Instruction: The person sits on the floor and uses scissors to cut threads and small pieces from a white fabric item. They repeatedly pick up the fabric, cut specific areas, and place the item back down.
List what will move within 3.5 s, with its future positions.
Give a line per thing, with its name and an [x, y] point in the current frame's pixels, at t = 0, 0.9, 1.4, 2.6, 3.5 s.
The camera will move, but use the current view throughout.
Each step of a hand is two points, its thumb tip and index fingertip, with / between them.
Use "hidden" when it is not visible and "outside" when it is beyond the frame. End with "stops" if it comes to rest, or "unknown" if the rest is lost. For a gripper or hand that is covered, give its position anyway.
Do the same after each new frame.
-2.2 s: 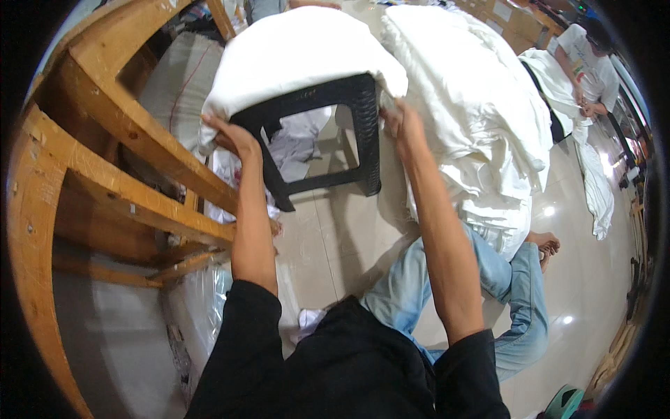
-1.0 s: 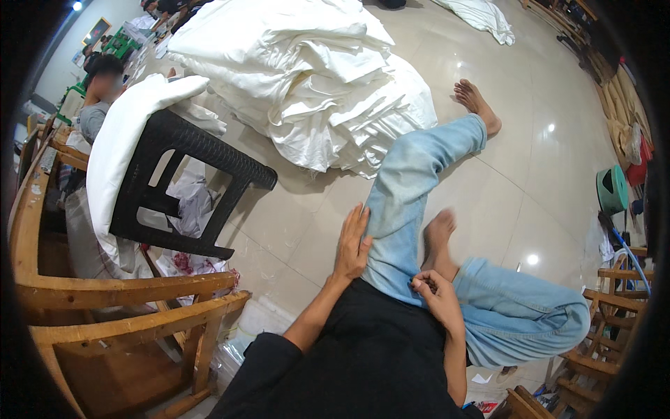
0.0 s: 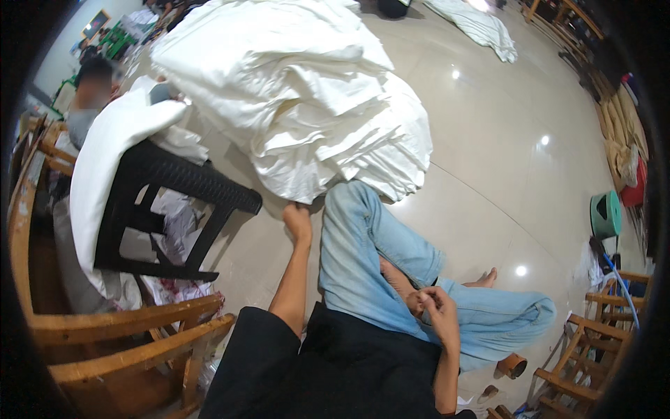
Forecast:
white-handled scissors: hidden hidden [487, 355] [412, 293] [325, 234]
left hand: [302, 203]/[299, 203] [304, 208]/[295, 205] [286, 212]/[288, 206] [305, 209]/[312, 215] [302, 208]/[308, 216]
right hand: [425, 294]/[423, 295] [482, 337]/[488, 336] [477, 337]/[490, 334] [429, 248]/[424, 258] [308, 207]/[311, 220]

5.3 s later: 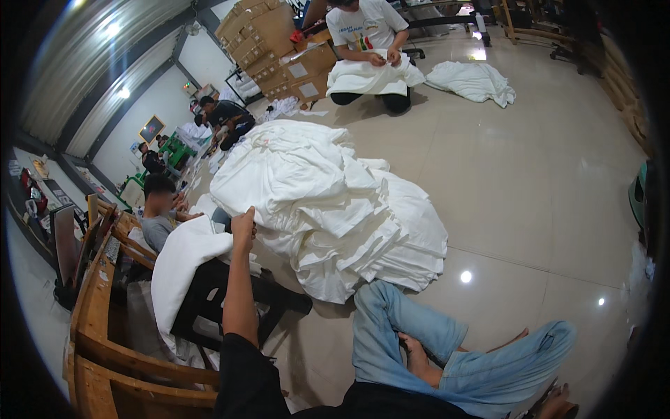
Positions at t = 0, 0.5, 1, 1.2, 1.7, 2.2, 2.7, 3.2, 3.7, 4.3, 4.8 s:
white T-shirt with red neck label: [277, 178] [290, 169] [353, 248] [419, 306] [467, 348] [450, 370] [456, 349] [440, 364] [442, 360] [459, 363] [453, 366]
white-handled scissors: [544, 400] [538, 408] [531, 415] stops
left hand: [257, 203]/[258, 215] [273, 181]/[272, 190] [280, 287]/[298, 273] [279, 292]/[292, 281] [318, 280]/[343, 268] [281, 293]/[301, 281] [271, 321]/[276, 294] [340, 363]/[324, 349] [409, 316]/[403, 294] [434, 307]/[434, 289] [463, 328]/[468, 315]
right hand: [564, 376]/[568, 376] [504, 317]/[491, 306] [415, 301]/[416, 286] [503, 362]/[521, 319] unknown

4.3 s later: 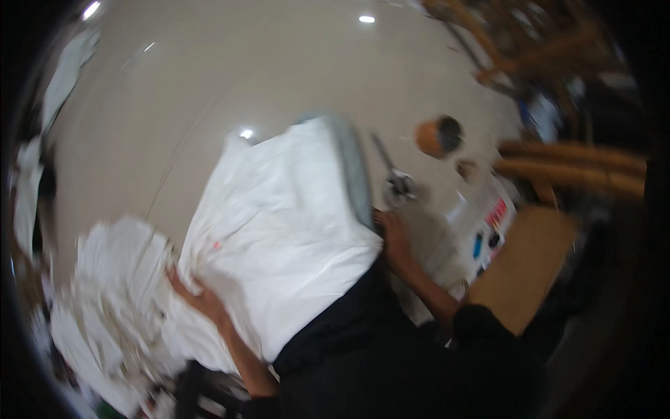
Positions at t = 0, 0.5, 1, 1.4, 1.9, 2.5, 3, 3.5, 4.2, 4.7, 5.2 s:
white T-shirt with red neck label: [283, 236] [267, 257] [270, 260] stops
small red thread snips: hidden hidden [390, 164] [237, 219] [240, 223] [242, 223] [240, 224] [242, 191] [237, 220] stops
left hand: [191, 272]/[173, 265] [222, 251]/[210, 239] [234, 230]/[215, 220] [239, 231]/[219, 224] [238, 233]/[223, 230] [238, 233]/[224, 230] [237, 233]/[224, 230] [237, 232]/[223, 229] [230, 224]/[230, 221] [220, 224]/[225, 224] [214, 230]/[218, 227]
right hand: [380, 228]/[381, 213] [384, 235]/[385, 216] [380, 175]/[378, 164] [236, 221]/[244, 224] [238, 230]/[250, 232] [239, 230]/[250, 233] [236, 230]/[247, 233] [240, 196]/[246, 200] [229, 228]/[247, 224] stops

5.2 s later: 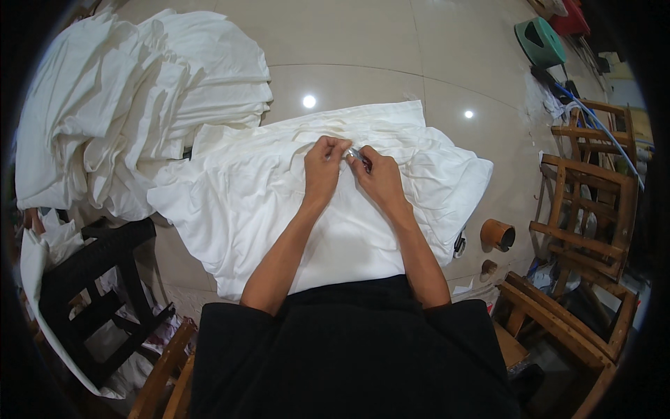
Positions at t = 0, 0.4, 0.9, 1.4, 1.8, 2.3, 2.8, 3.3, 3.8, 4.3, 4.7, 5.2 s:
white T-shirt with red neck label: [340, 209] [326, 202] [346, 199] [339, 201] [340, 203] [324, 204] [337, 200] [339, 207] [340, 209] [339, 203] stops
small red thread snips: [360, 157] [385, 135] [388, 138] [375, 145] [367, 142] [393, 127] [372, 136] [366, 139] [367, 137] [376, 128] [370, 140] [363, 136]
left hand: [342, 142]/[341, 144] [145, 288]/[148, 288] [357, 139]/[354, 125] [358, 133]/[353, 135] [359, 126]/[357, 131] [152, 270]/[157, 269] [322, 142]/[323, 126] [343, 131]/[346, 123] [347, 132]/[349, 126] [355, 133]/[355, 127] [354, 128]/[349, 130] [354, 124]/[349, 128]
right hand: [354, 158]/[363, 163] [377, 133]/[382, 143] [378, 134]/[380, 143] [366, 145]/[376, 152] [360, 141]/[369, 147] [377, 122]/[383, 130] [364, 137]/[372, 142] [361, 142]/[371, 146] [361, 139]/[371, 143] [367, 125]/[373, 134] [364, 139]/[372, 147] [358, 136]/[367, 143]

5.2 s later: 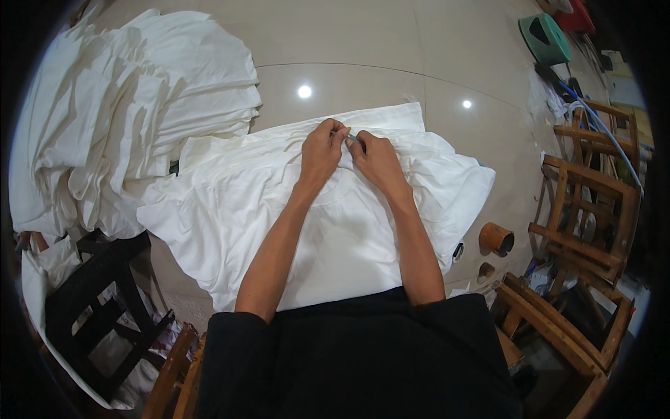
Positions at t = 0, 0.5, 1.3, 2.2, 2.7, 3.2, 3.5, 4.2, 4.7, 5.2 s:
white T-shirt with red neck label: [335, 209] [319, 210] [328, 209] [328, 211] [330, 213] [321, 211] [322, 212] [339, 209] [335, 213] [336, 216]
small red thread snips: [357, 140] [391, 124] [367, 140] [375, 142] [362, 149] [363, 128] [365, 147] [369, 160] [370, 172] [364, 174]
left hand: [346, 129]/[342, 132] [158, 273]/[161, 266] [344, 135]/[351, 122] [342, 135]/[338, 134] [344, 135]/[339, 134] [234, 216]/[244, 213] [155, 327]/[148, 330] [345, 161]/[344, 148] [337, 167]/[339, 161] [335, 164]/[337, 161]
right hand: [352, 141]/[361, 148] [375, 119]/[380, 127] [359, 146]/[364, 136] [360, 146]/[367, 144] [356, 149]/[365, 152] [356, 135]/[365, 135] [362, 153]/[364, 146] [359, 161]/[364, 154] [359, 172]/[361, 169] [356, 175]/[365, 172]

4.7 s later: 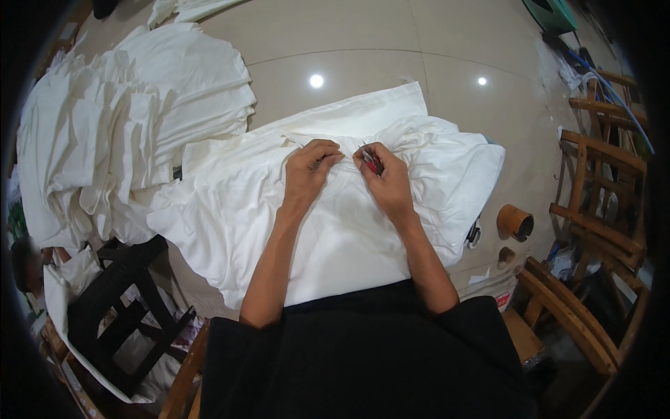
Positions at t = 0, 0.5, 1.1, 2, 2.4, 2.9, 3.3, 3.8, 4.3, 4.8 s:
white T-shirt with red neck label: [335, 204] [336, 207] [331, 206] [301, 211] stops
small red thread snips: [371, 159] [363, 162] [356, 156] [300, 151] [314, 198] [318, 157] [307, 168] [306, 173] [300, 174] [297, 173]
left hand: [336, 156]/[337, 151] [334, 154]/[335, 150] [333, 156]/[333, 152] [242, 170]/[242, 155] [264, 191]/[265, 179] [269, 196]/[254, 175] [281, 174]/[280, 162] [285, 177]/[282, 171] [274, 167]/[273, 165] [281, 166]/[277, 164]
right hand: [358, 160]/[361, 157] [354, 163]/[365, 159] [351, 159]/[359, 157] [282, 156]/[301, 167] [299, 202]/[309, 212] [301, 162]/[301, 164] [297, 173]/[304, 174] [297, 178]/[304, 175] [291, 181]/[304, 179] [292, 176]/[304, 181]

